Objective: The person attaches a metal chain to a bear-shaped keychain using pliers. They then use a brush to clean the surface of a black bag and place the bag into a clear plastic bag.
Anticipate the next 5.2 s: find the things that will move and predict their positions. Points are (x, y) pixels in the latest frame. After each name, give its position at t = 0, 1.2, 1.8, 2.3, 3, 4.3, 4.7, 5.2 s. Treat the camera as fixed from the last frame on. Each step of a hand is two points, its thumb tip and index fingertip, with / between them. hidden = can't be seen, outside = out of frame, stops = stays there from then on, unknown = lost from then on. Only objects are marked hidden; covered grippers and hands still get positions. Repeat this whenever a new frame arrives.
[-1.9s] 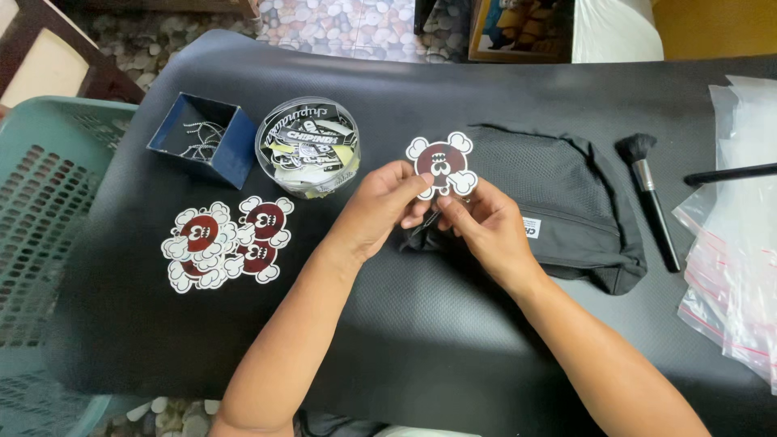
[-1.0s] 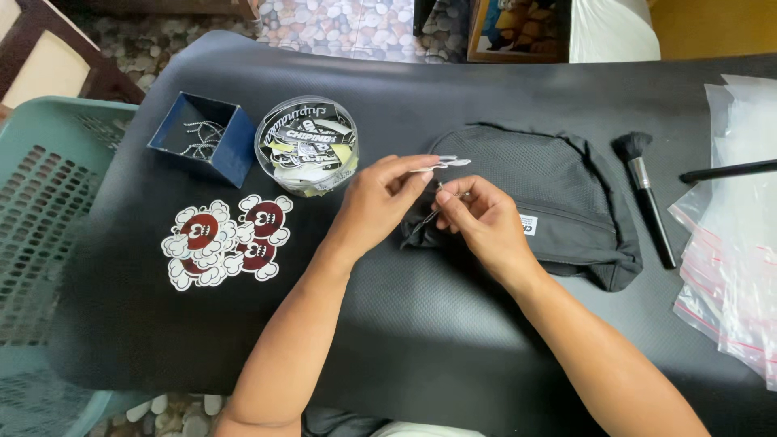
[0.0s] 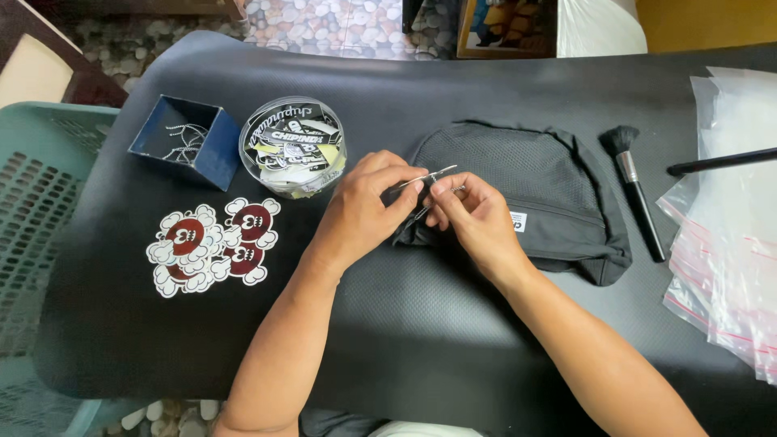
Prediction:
short metal ball chain: (426, 206) (426, 208) (426, 211) (424, 218) (423, 219) (417, 227) stops
left hand: (418, 185)/(426, 176) (417, 180)/(425, 173) (420, 182)/(428, 177) (425, 187)/(429, 179) (423, 193)/(428, 184) (420, 196)/(423, 192) (420, 192)/(423, 191) (416, 184)/(414, 187)
right hand: (435, 185)/(434, 187) (431, 190)/(431, 187) (434, 188)/(433, 187) (435, 187)/(435, 190) (437, 187)/(434, 191) (428, 195)/(430, 195) (426, 198)/(430, 195) (425, 212)/(433, 200)

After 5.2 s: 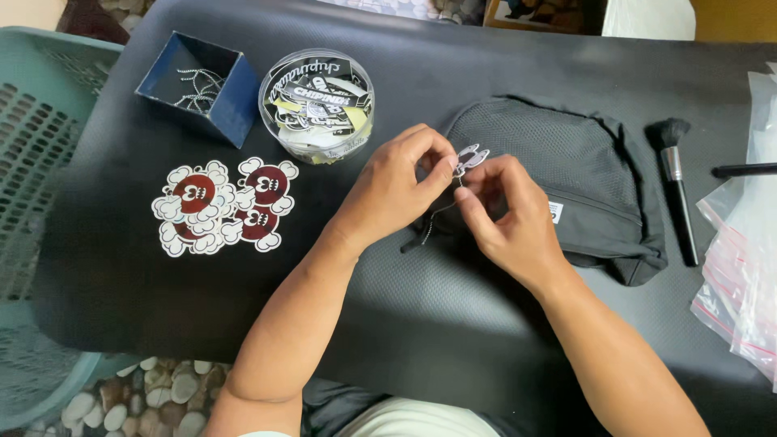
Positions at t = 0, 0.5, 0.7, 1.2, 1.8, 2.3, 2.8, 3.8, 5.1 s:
red and white skull-and-crossbones keychain charm: (461, 165) (457, 180) (455, 181) (452, 177) (457, 189) (456, 191) (459, 191) (460, 177) (461, 185)
short metal ball chain: (444, 209) (433, 218) (440, 210) (438, 217) (457, 180) (456, 182) (466, 181) stops
left hand: (455, 159)/(451, 161) (455, 165)/(447, 170) (453, 165)/(446, 168) (458, 175)/(450, 177) (452, 167)/(444, 173) (452, 163)/(447, 163) (458, 173)/(457, 176) (450, 188)/(451, 187) (459, 192)/(465, 185)
right hand: (460, 191)/(469, 178) (437, 245)/(436, 223) (427, 235)/(433, 231) (439, 240)/(437, 235) (461, 191)/(464, 195) (454, 196)/(457, 199) (455, 189)/(461, 185) (474, 174)/(481, 172) (468, 180)/(471, 175)

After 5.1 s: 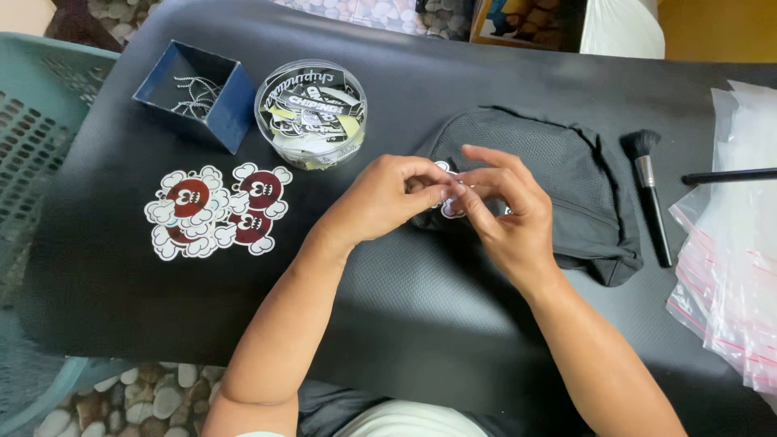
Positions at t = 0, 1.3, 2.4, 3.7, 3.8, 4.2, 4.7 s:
left hand: (448, 196)/(454, 189) (443, 187)/(441, 184) (446, 188)/(440, 189) (438, 193)/(447, 183) (437, 193)/(447, 181) (433, 189)/(446, 175) (436, 193)/(443, 189)
right hand: (457, 184)/(460, 179) (452, 191)/(451, 180) (440, 201)/(452, 191) (445, 193)/(449, 187) (446, 196)/(449, 192) (447, 196)/(452, 195) (453, 196)/(456, 198)

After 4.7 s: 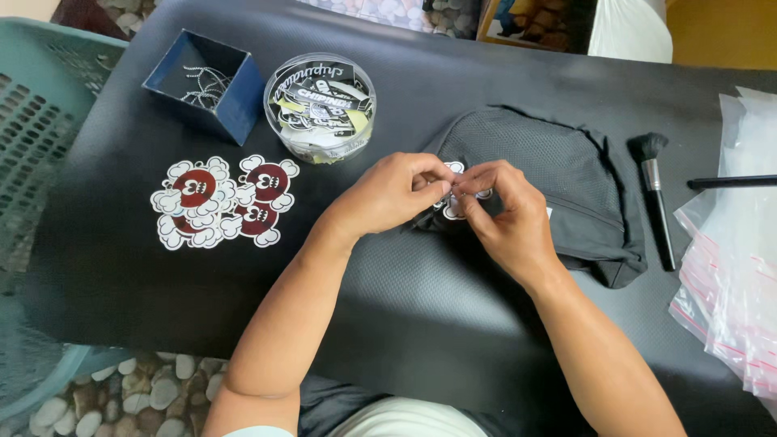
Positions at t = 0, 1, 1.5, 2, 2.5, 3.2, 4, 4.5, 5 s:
left hand: (444, 189)/(451, 186) (449, 187)/(446, 187) (452, 189)/(447, 190) (452, 189)/(447, 190) (451, 184)/(445, 184) (459, 177)/(448, 179) (455, 184)/(445, 190) stops
right hand: (461, 193)/(464, 194) (457, 189)/(466, 188) (470, 182)/(478, 177) (477, 179)/(485, 175) (475, 182)/(484, 178) (472, 182)/(473, 169) (472, 182)/(463, 178) stops

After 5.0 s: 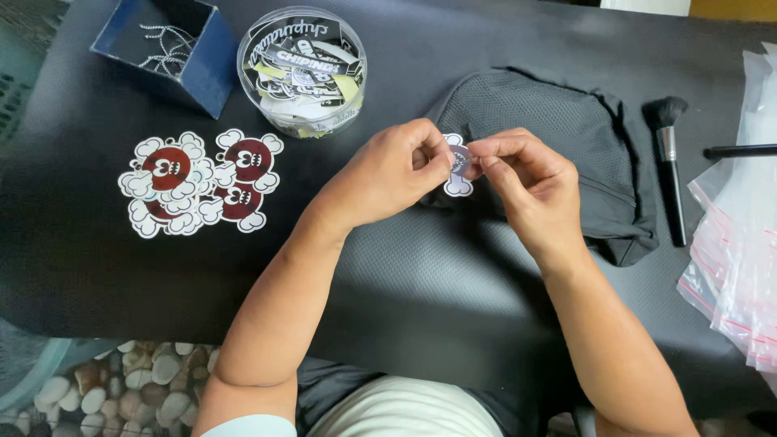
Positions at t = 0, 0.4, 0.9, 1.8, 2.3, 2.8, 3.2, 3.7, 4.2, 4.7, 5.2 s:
red and white skull-and-crossbones keychain charm: (456, 164) (456, 164) (458, 168) (461, 173) (459, 173) (461, 172) (461, 173) (462, 174) (461, 174) (463, 180) (463, 173)
left hand: (453, 160)/(444, 166) (452, 160)/(441, 165) (457, 158)/(450, 161) (451, 155)/(454, 143) (457, 159)/(453, 139) (459, 175)/(461, 169) (458, 167)/(458, 163) (457, 169)/(454, 166) (457, 167)/(454, 165) (458, 173)/(455, 174) (459, 162)/(455, 161)
right hand: (481, 156)/(471, 150) (480, 155)/(470, 148) (475, 161)/(471, 151) (482, 157)/(467, 155) (463, 168)/(468, 163) (470, 162)/(474, 164) (473, 160)/(471, 154) (479, 150)/(479, 144) stops

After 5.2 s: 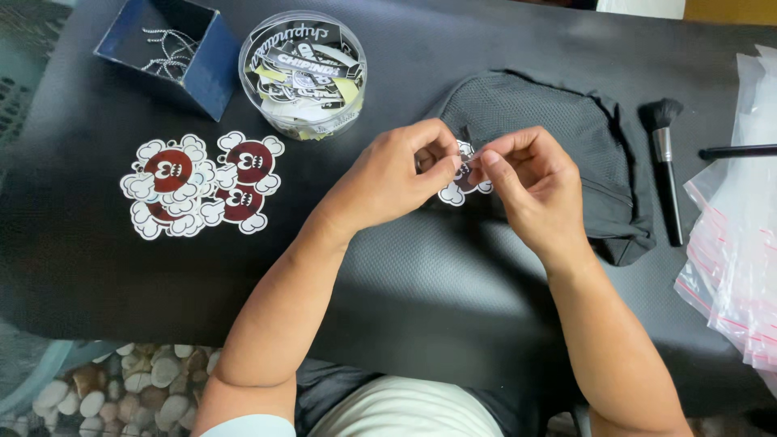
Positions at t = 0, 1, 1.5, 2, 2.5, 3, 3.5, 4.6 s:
red and white skull-and-crossbones keychain charm: (463, 174) (459, 175) (461, 177) (467, 176) (448, 178) (446, 180) stops
short metal ball chain: (470, 159) (469, 165) (461, 161) (464, 165) (434, 205) (428, 212) (422, 218) (421, 210)
left hand: (458, 163)/(454, 161) (457, 171)/(450, 167) (448, 169)/(458, 157) (455, 172)/(458, 168) (424, 210)/(423, 205) (419, 223)/(423, 221) (414, 221)/(418, 218) (416, 211)/(416, 208)
right hand: (484, 153)/(485, 151) (482, 165)/(485, 159) (471, 168)/(467, 160) (478, 173)/(476, 164) (449, 212)/(453, 211) (438, 215)/(438, 217) (430, 229)/(429, 224) (428, 212)/(431, 209)

